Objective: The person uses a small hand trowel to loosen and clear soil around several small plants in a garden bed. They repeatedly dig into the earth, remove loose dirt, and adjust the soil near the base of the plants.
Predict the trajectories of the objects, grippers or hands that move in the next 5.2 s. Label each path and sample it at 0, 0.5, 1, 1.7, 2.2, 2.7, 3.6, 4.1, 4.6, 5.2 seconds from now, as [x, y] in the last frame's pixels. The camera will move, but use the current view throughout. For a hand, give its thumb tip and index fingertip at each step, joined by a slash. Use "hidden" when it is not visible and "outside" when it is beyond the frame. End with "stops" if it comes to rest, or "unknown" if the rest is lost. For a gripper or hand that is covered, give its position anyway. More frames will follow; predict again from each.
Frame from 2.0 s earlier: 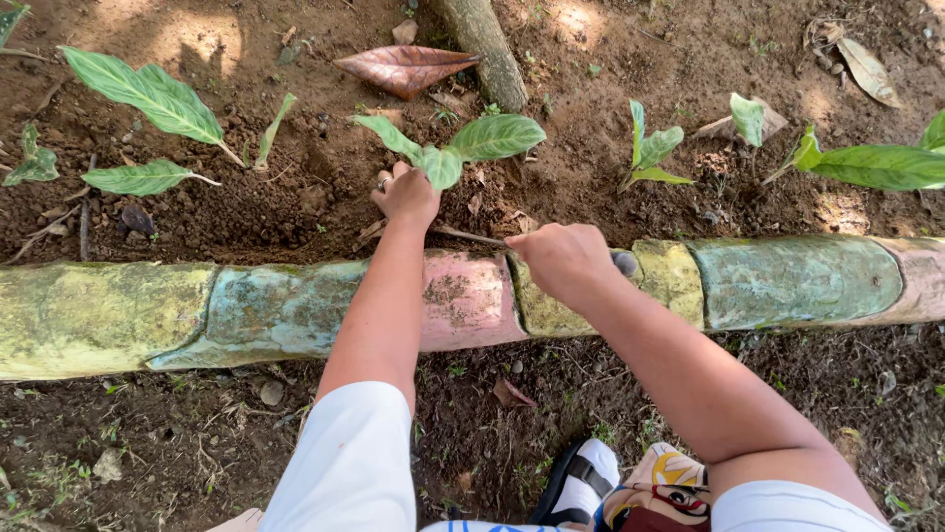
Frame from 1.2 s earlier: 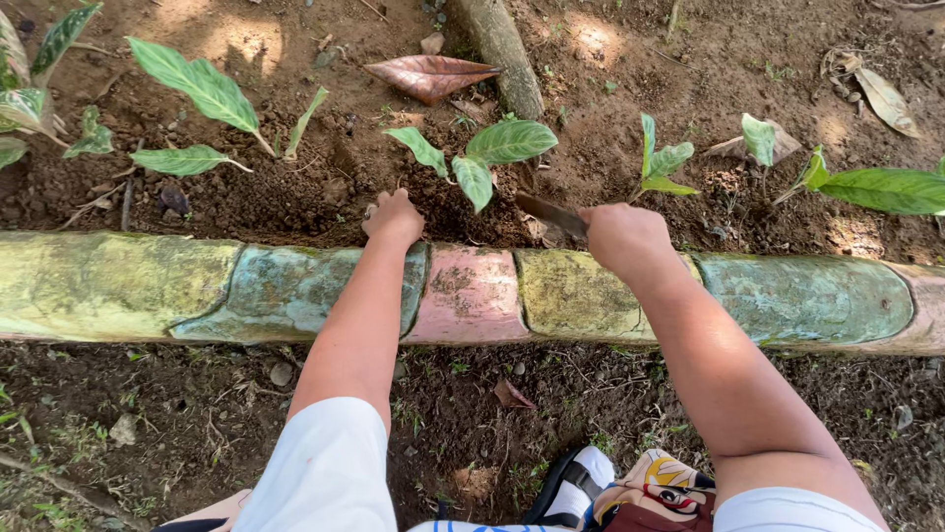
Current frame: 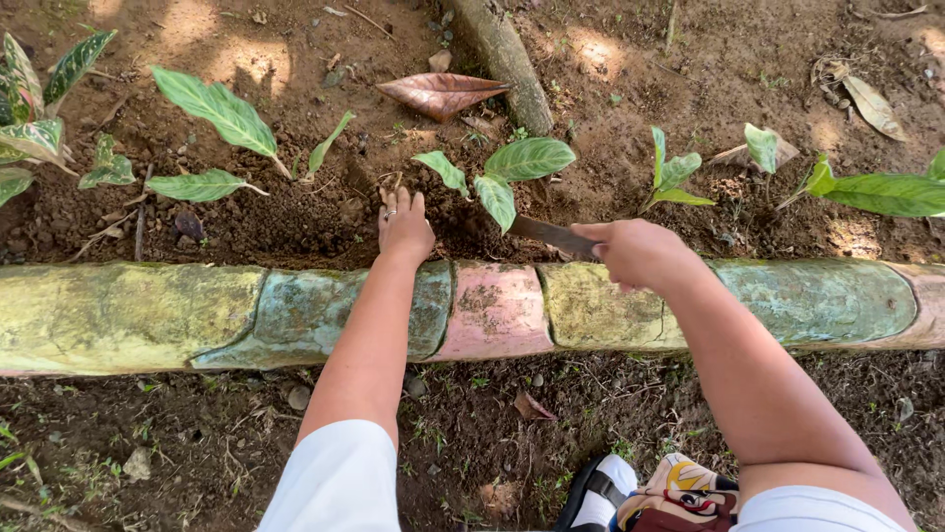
knife-like trowel with dark handle: [582, 244] [586, 210] [574, 193] [612, 227] [553, 250] [511, 244] [589, 244] [596, 241] [596, 242] [586, 236]
left hand: [422, 222]/[416, 190] [429, 199]/[431, 167] [452, 172]/[434, 147] [414, 208]/[424, 194] [414, 230]/[409, 195] [409, 232]/[412, 196] [424, 239]/[459, 206] [445, 228]/[450, 209] [470, 220]/[472, 218] [462, 198]/[458, 193]
right hand: [600, 255]/[577, 232] [605, 222]/[587, 196] [588, 218]/[572, 179] [625, 236]/[602, 223] [567, 257]/[528, 239] [529, 262]/[511, 227] [594, 249]/[557, 237] [608, 247]/[569, 236] [608, 247]/[574, 234] [594, 240]/[566, 241]

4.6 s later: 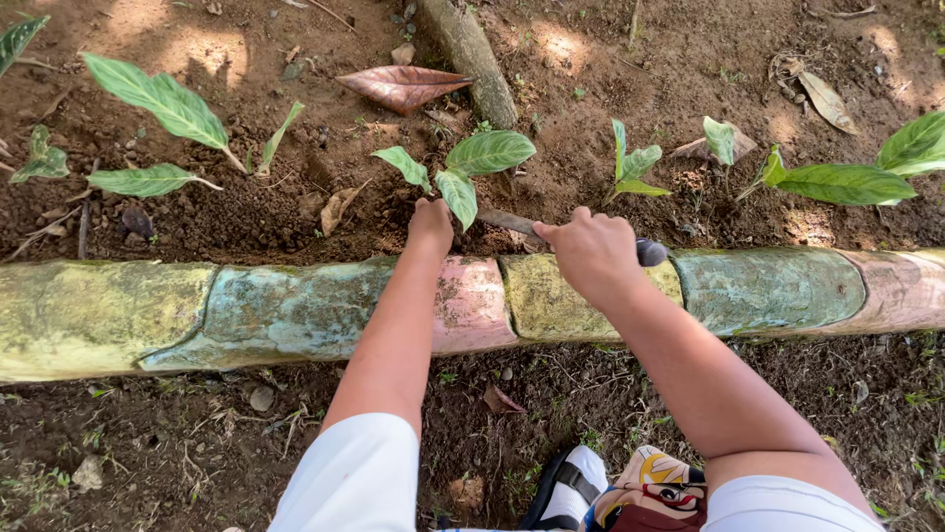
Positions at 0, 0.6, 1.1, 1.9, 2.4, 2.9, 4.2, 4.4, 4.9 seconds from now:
knife-like trowel with dark handle: [558, 235] [549, 229] [540, 227] [560, 233] [552, 224] [540, 208] [589, 224] [582, 233] [562, 240]
left hand: [439, 217]/[441, 215] [431, 195]/[428, 190] [425, 170]/[434, 171] [416, 167]/[428, 171] [420, 168]/[427, 171] [423, 169]/[425, 175] [424, 167]/[418, 167] [430, 171]/[424, 172] [426, 172]/[425, 175]
right hand: [569, 239]/[536, 228] [556, 233]/[530, 235] [546, 237]/[527, 234] [566, 241]/[541, 237] [561, 232]/[548, 212] [568, 222]/[542, 198] [590, 239]/[568, 221] [584, 242]/[557, 237] [562, 247]/[542, 244]

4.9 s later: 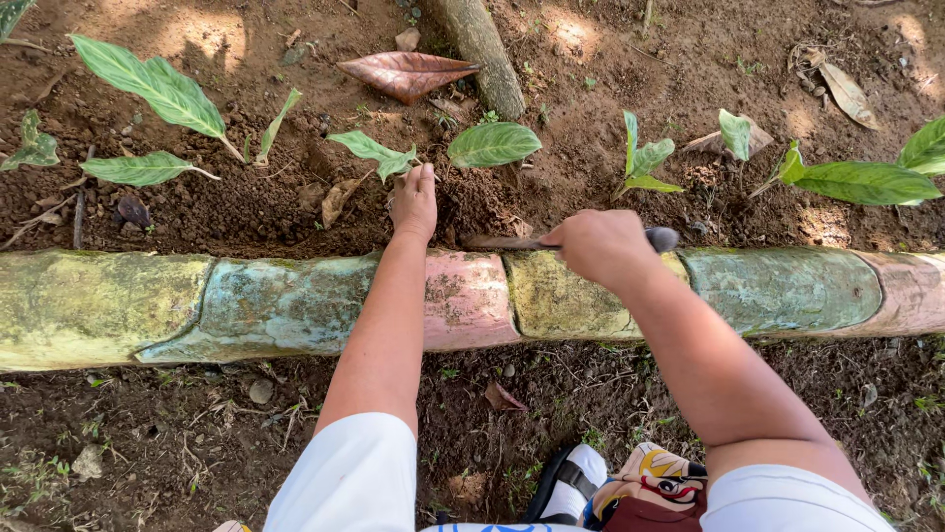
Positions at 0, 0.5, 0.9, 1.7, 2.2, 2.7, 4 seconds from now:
knife-like trowel with dark handle: [564, 242] [535, 241] [530, 227] [565, 217] [563, 224] [515, 247] [555, 191]
left hand: [427, 167]/[426, 169] [428, 163]/[428, 165] [423, 163]/[424, 163] [419, 162]/[434, 177] [429, 163]/[432, 166] [430, 173]/[423, 169] [415, 202]/[412, 176]
right hand: [564, 249]/[544, 245] [536, 252]/[527, 249] [538, 238]/[522, 236] [573, 227]/[548, 220] [569, 231]/[545, 227] [523, 256]/[502, 247] [571, 204]/[553, 177]

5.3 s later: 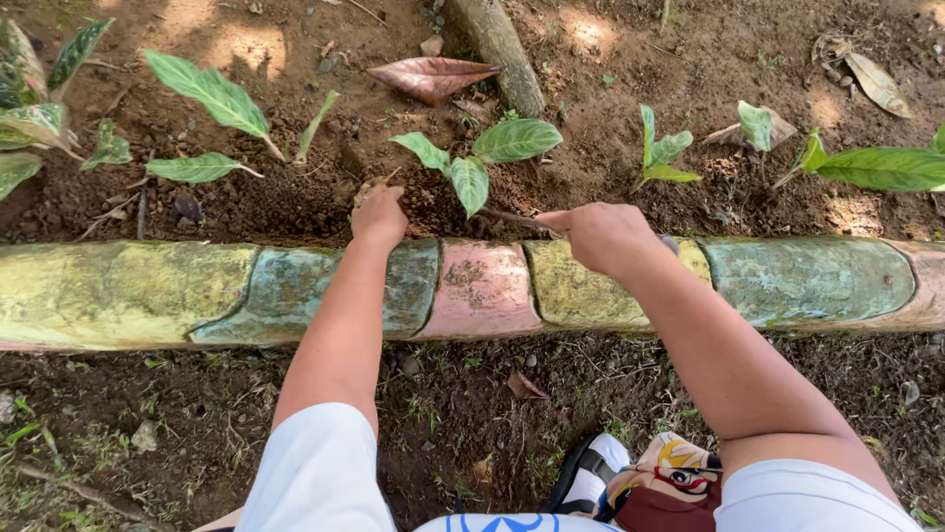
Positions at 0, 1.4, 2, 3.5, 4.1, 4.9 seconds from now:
knife-like trowel with dark handle: [564, 229] [420, 237] [404, 227] [382, 203] [402, 185] [401, 194]
left hand: [394, 215]/[405, 190] [327, 228]/[334, 215] [328, 228]/[340, 188] [335, 234]/[336, 202] [331, 233]/[337, 201] [340, 227]/[333, 197]
right hand: [582, 237]/[541, 221] [424, 243]/[422, 217] [413, 241]/[403, 204] [387, 221]/[381, 185] [434, 216]/[413, 175] [415, 216]/[405, 180]

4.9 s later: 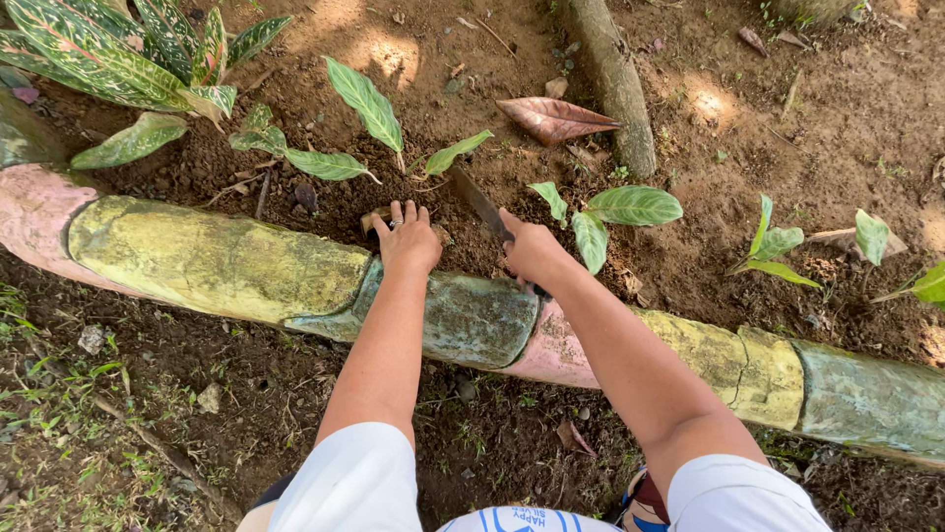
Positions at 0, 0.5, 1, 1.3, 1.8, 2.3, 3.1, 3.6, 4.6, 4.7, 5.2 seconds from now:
knife-like trowel with dark handle: [499, 226] [482, 219] [484, 236] [492, 234] [484, 262] [514, 246] [474, 268] [489, 267] [807, 324] [801, 325] [775, 337]
left hand: [424, 240]/[422, 209] [422, 239]/[422, 210] [424, 240]/[422, 211] [419, 234]/[412, 210] [405, 224]/[400, 219] [396, 221]/[387, 198] [394, 218]/[383, 197] [395, 223]/[400, 202] [683, 306]/[677, 290] [688, 314]/[676, 299] [711, 315]/[697, 304]
right hand: [510, 252]/[504, 212] [479, 228]/[480, 194] [487, 255]/[488, 218] [518, 256]/[490, 219] [513, 269]/[473, 258] [538, 261]/[500, 244] [495, 279]/[471, 271] [505, 277]/[479, 261] [829, 337]/[801, 320] [824, 334]/[799, 322] [798, 372]/[774, 347]

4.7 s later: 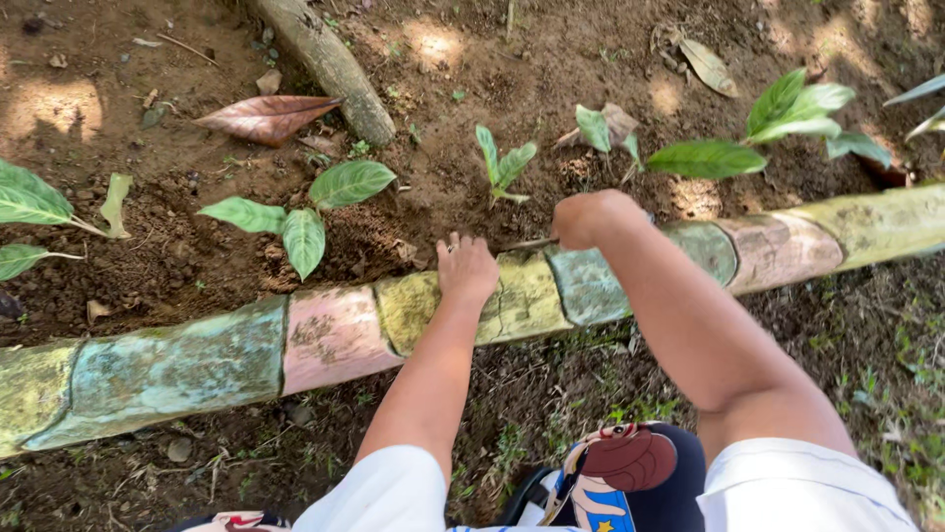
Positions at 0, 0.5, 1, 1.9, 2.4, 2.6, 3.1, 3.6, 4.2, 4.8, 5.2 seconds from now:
knife-like trowel with dark handle: [555, 241] [564, 255] [606, 257] [569, 266] [553, 252] [553, 259] [526, 262] [547, 271] [587, 243] [606, 270] [579, 261]
left hand: [484, 256]/[479, 246] [507, 251]/[500, 244] [509, 256]/[495, 219] [509, 247]/[496, 220] [508, 249]/[504, 218] [500, 250]/[497, 209] [493, 237]/[478, 197] [494, 238]/[497, 203] [496, 246]/[502, 216] stops
right hand: [569, 243]/[558, 238] [585, 281]/[568, 264] [621, 270]/[603, 254] [581, 283]/[571, 270] [567, 267]/[566, 270] [560, 274]/[557, 266] [531, 274]/[534, 272] [547, 283]/[545, 273] [607, 253]/[606, 257] [617, 276]/[604, 262] [584, 261]/[575, 246]

